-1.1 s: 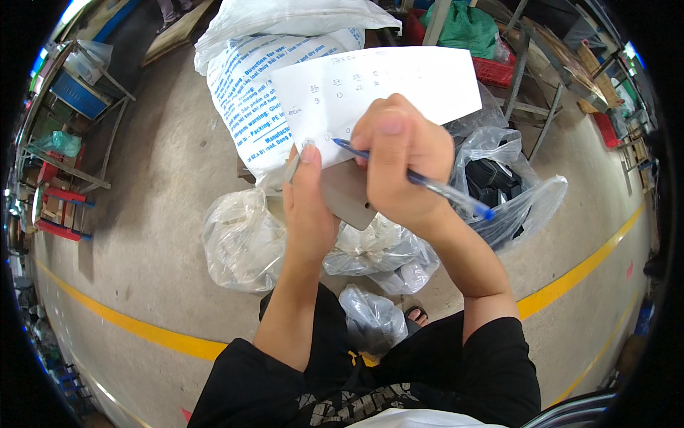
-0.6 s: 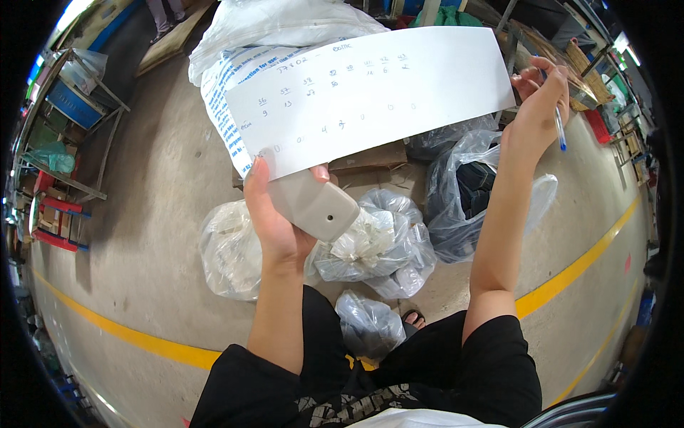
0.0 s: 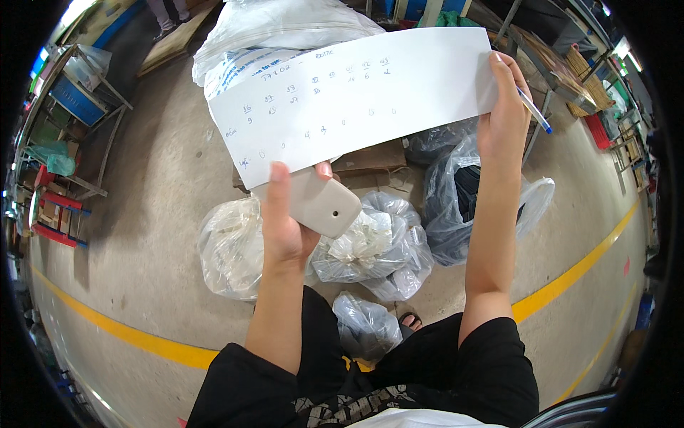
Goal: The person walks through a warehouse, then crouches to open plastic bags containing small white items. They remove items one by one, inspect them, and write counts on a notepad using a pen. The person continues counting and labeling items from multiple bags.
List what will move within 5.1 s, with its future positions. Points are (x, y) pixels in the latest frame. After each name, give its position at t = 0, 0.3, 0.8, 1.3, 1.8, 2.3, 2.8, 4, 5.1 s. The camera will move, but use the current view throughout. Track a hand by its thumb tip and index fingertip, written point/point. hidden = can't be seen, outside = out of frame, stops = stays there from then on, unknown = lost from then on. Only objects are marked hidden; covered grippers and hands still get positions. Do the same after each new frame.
white paper sheet with handwritten counts: (355, 96) (333, 108) (311, 123) (307, 125) (261, 106) (219, 91) (228, 97) (350, 183) (362, 268)
blue ballpoint pen: (529, 106) (515, 108) (495, 108) (490, 104) (395, 159) (348, 208) (319, 214) (317, 273) hidden
stack of gray rounded flat pieces: (318, 202) (329, 207) (330, 205) (327, 203) (257, 195) (260, 198) (259, 198) (326, 240) hidden
small clear plastic bag of white pieces: (367, 326) (367, 326) (367, 326) (367, 326) (367, 326) (367, 326) (367, 326) (356, 326) (352, 332)
left hand: (266, 159)/(302, 139) (312, 167)/(322, 145) (313, 162)/(317, 144) (307, 159)/(316, 146) (232, 162)/(232, 134) (229, 165)/(234, 135) (226, 165)/(242, 142) (333, 196)/(339, 194) (352, 279)/(353, 267)
right hand: (498, 57)/(485, 54) (481, 60)/(469, 57) (454, 65)/(442, 60) (460, 61)/(436, 58) (384, 163)/(362, 140) (344, 221)/(316, 200) (308, 223)/(295, 200) (366, 345)/(361, 325) (362, 304)/(367, 309)

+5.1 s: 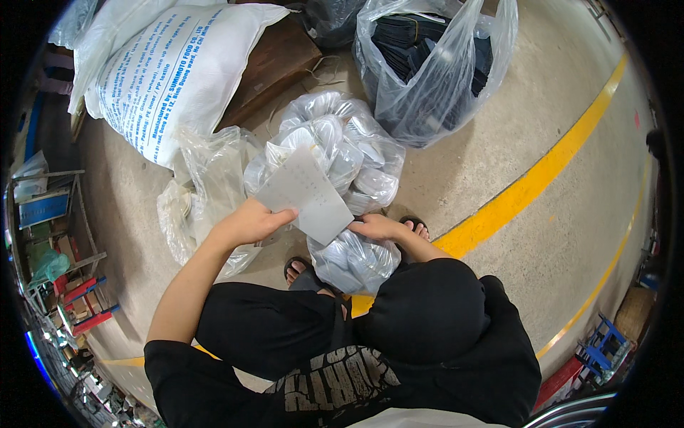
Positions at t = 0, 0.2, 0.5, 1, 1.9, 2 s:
white paper sheet with handwritten counts: (306, 195) (320, 202) (304, 186) (177, 157) (233, 144) (233, 144)
blue ballpoint pen: hidden hidden hidden (207, 252) (236, 225) (236, 224)
stack of gray rounded flat pieces: hidden hidden hidden (173, 226) (218, 197) (218, 195)
small clear plastic bag of white pieces: (354, 260) (354, 260) (348, 269) (344, 243) (334, 225) (334, 224)
left hand: (295, 214)/(297, 196) (302, 216)/(302, 198) (287, 201)/(287, 196) (147, 190)/(157, 177) (202, 160)/(216, 155) (203, 159)/(218, 155)
right hand: (347, 226)/(361, 227) (343, 228)/(357, 235) (338, 247)/(340, 234) (311, 241)/(328, 240) (314, 155)/(320, 172) (314, 155)/(320, 173)

